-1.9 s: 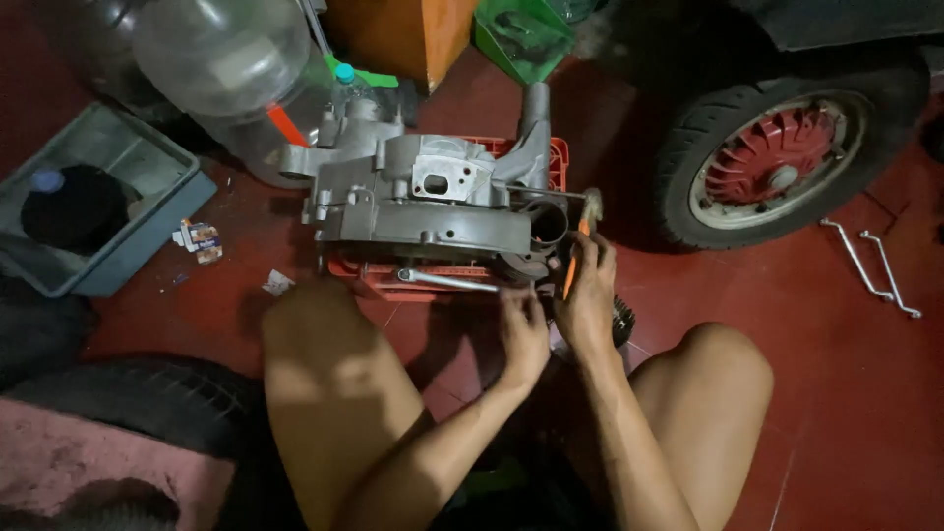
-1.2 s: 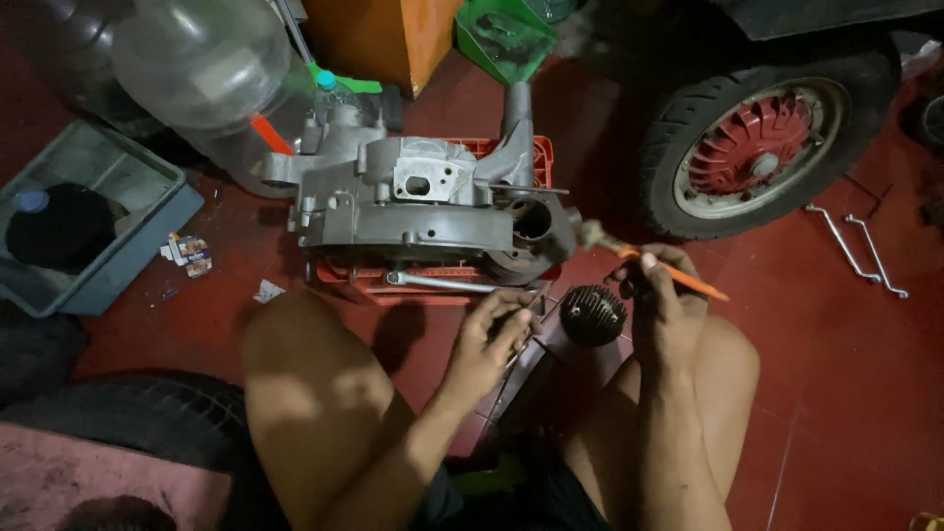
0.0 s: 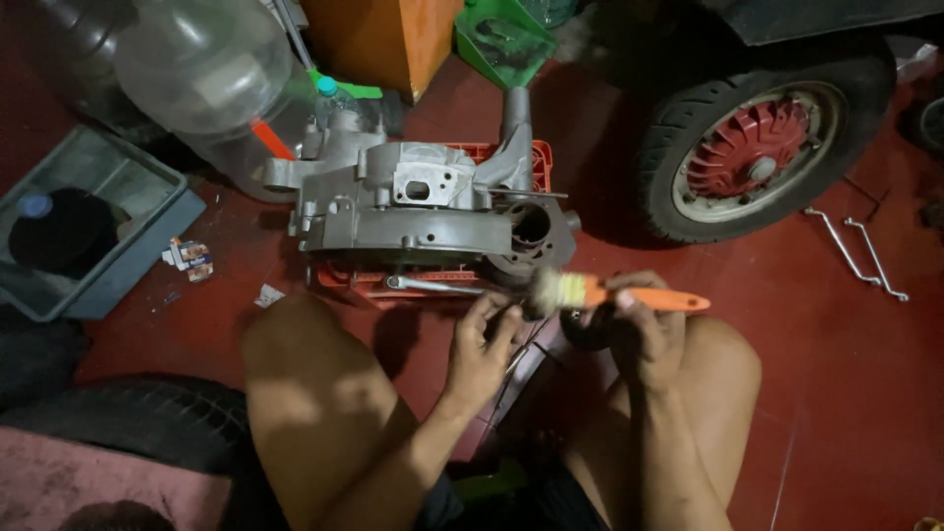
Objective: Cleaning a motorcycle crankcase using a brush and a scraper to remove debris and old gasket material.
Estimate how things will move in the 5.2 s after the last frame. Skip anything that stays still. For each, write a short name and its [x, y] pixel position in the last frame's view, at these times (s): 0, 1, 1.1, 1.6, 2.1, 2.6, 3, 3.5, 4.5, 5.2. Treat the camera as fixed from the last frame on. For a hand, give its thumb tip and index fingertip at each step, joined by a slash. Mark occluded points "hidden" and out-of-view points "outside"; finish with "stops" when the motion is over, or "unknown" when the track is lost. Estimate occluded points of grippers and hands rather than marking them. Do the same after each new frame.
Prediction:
orange-handled paintbrush: [612, 295] [572, 280] [545, 299] [510, 281] [500, 280] [491, 277] [496, 280] [490, 267] [497, 274] [500, 273]
thin metal scraper: hidden [503, 292] [500, 290] [495, 286] [510, 272] [528, 295] [607, 268] [592, 205] [554, 277] [535, 280]
left hand: [516, 309]/[525, 309] [500, 305]/[499, 300] [497, 305]/[499, 300] [502, 292]/[499, 289] [508, 285]/[505, 282] [498, 288]/[492, 287] [505, 286]/[475, 272] [501, 278]/[489, 277] [508, 284]/[503, 289] [516, 285]/[504, 289]
right hand: [616, 289]/[602, 283] [560, 308]/[563, 281] [542, 321]/[533, 295] [501, 293]/[518, 271] [513, 325]/[530, 306] [554, 297]/[549, 287] [614, 289]/[619, 274] [566, 216]/[571, 213] [544, 288]/[553, 307] [531, 288]/[553, 296]

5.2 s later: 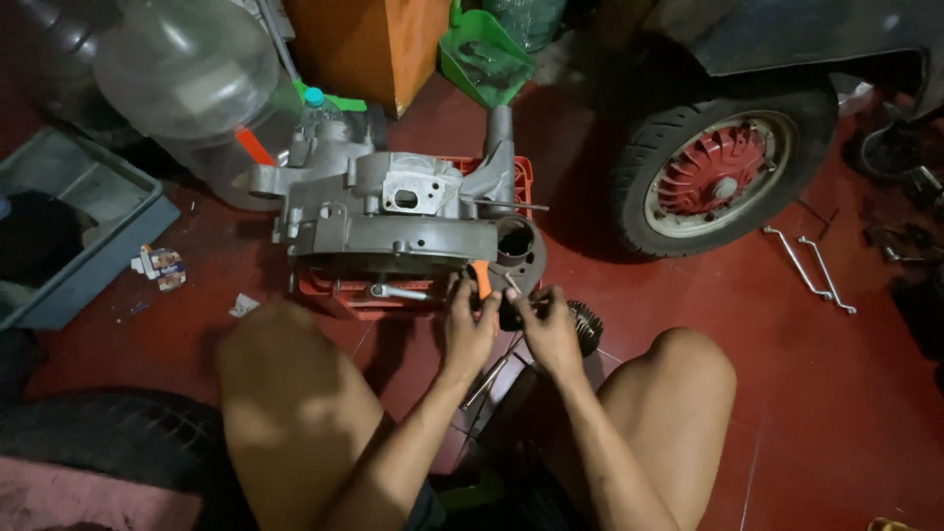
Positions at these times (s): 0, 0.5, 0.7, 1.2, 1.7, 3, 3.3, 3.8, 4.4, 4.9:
orange-handled paintbrush: [481, 280] [495, 310] [489, 319] [465, 311] stops
thin metal scraper: [515, 286] [569, 275] [554, 280] [545, 287] [538, 292] [518, 306] [518, 308] [522, 308] [519, 308] [538, 292]
left hand: [497, 291]/[485, 296] [503, 348]/[473, 323] [501, 351]/[481, 323] [484, 305]/[449, 308] [487, 303]/[469, 305] stops
right hand: [511, 294]/[532, 303] [584, 286]/[585, 280] [574, 292]/[570, 285] [558, 293]/[558, 288] [544, 298]/[547, 296] [530, 315]/[533, 316] [530, 319]/[528, 327] [530, 312]/[531, 331] [522, 320]/[531, 318] [547, 304]/[547, 291]

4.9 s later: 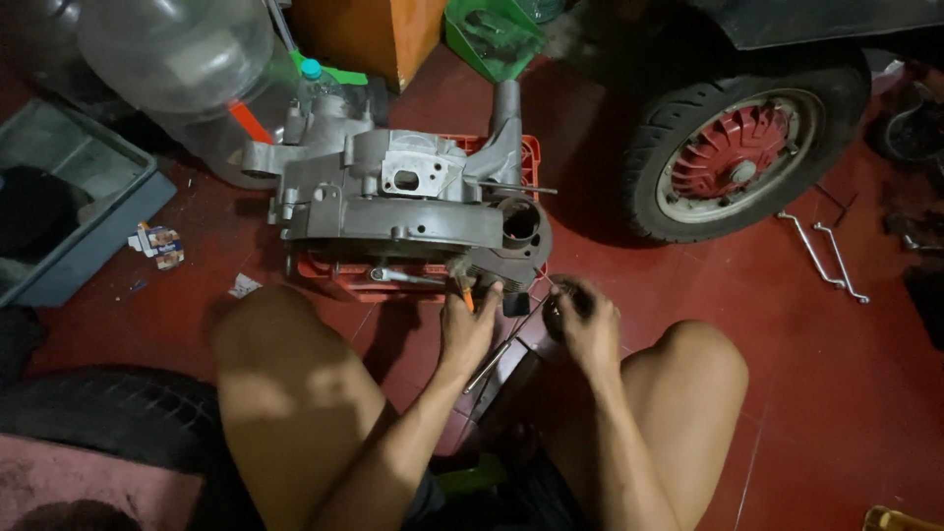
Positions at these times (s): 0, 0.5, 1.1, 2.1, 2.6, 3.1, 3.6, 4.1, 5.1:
thin metal scraper: [546, 279] [537, 281] [512, 306] [551, 272] [516, 301] [521, 301] [533, 294] [529, 294] [523, 294]
left hand: [496, 294]/[474, 293] [497, 294]/[487, 299] [498, 287]/[480, 289] [498, 282]/[480, 290] [492, 284]/[473, 297] [499, 277]/[477, 277] stops
right hand: [555, 292]/[555, 278] [542, 289]/[540, 288] [518, 320]/[521, 321] [554, 277]/[556, 272] [517, 315]/[520, 311] [529, 317]/[526, 317] [537, 298]/[535, 300] [541, 327]/[534, 324] [525, 306]/[521, 312]

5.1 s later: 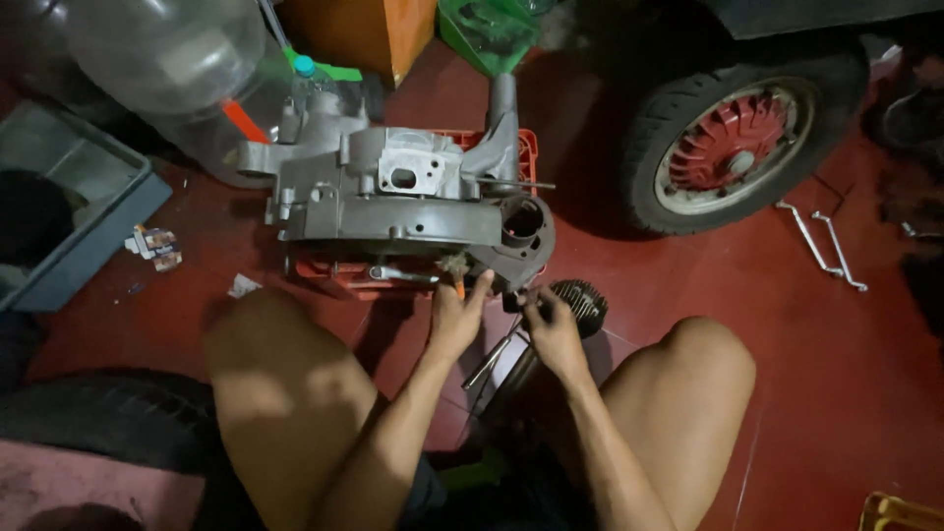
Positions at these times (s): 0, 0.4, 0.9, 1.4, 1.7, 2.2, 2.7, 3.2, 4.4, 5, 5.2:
thin metal scraper: [522, 294] [505, 310] [558, 274] [526, 302] [529, 297] [513, 303] [516, 301] [513, 299] [517, 295] [503, 330] [517, 301]
right hand: [524, 305]/[520, 312] [514, 323]/[506, 318] [564, 283]/[562, 282] [535, 303]/[531, 311] [534, 300]/[527, 313] [521, 317]/[510, 315] [531, 318]/[521, 319] [524, 314]/[527, 312] [522, 304]/[518, 306] [510, 339]/[502, 335] [529, 323]/[517, 321]

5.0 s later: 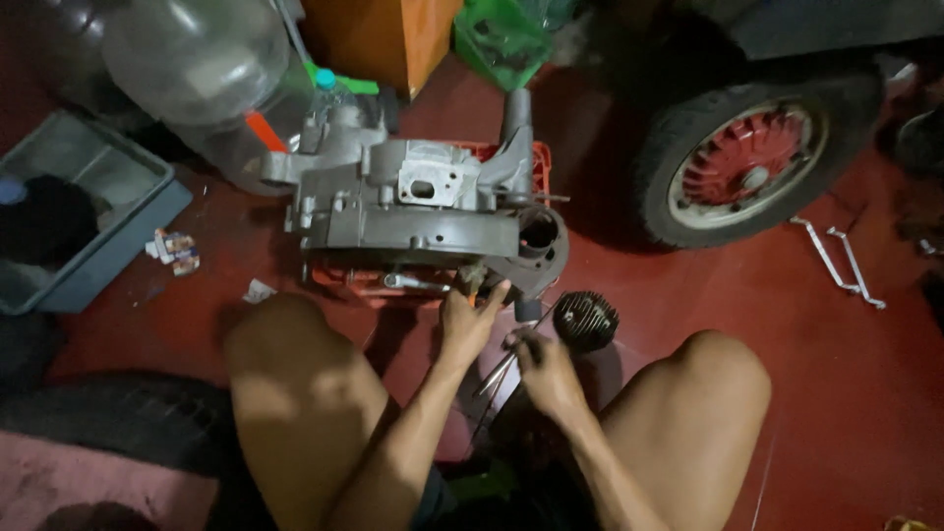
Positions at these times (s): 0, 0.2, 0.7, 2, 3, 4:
thin metal scraper: [512, 336] [526, 308] [532, 304] [558, 302] hidden [530, 295]
right hand: [519, 346]/[511, 341] [538, 329]/[525, 328] [545, 319]/[541, 318] [576, 317]/[565, 314] [507, 353]/[498, 348] [538, 303]/[530, 301]

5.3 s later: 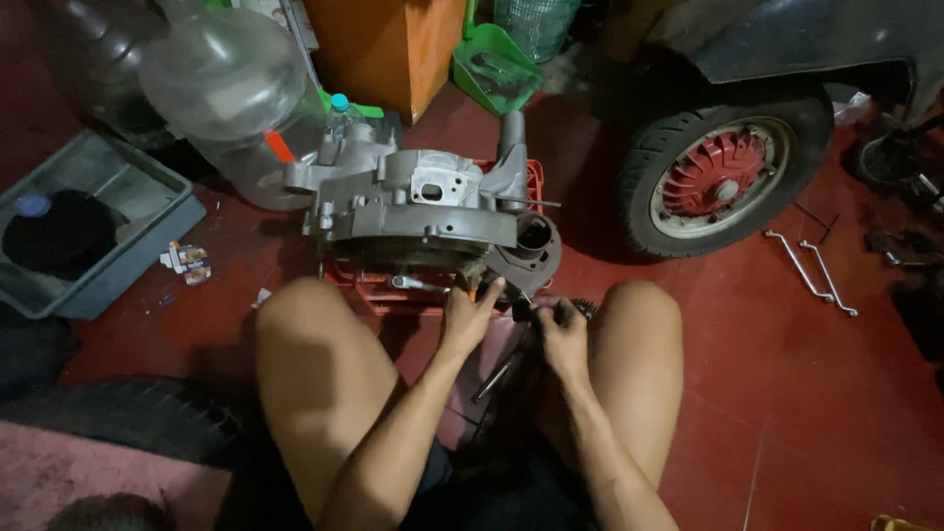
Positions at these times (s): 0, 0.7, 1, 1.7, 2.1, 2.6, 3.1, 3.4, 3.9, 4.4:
thin metal scraper: [529, 302] [527, 299] [520, 298] [517, 296] stops
right hand: [544, 312]/[537, 309] [531, 297]/[541, 311] [526, 305]/[520, 314] [517, 308]/[525, 310] [515, 308]/[524, 312] [515, 304]/[520, 313] [519, 297]/[523, 316] [513, 300]/[522, 312] [521, 307]/[530, 307] [514, 308]/[527, 305]

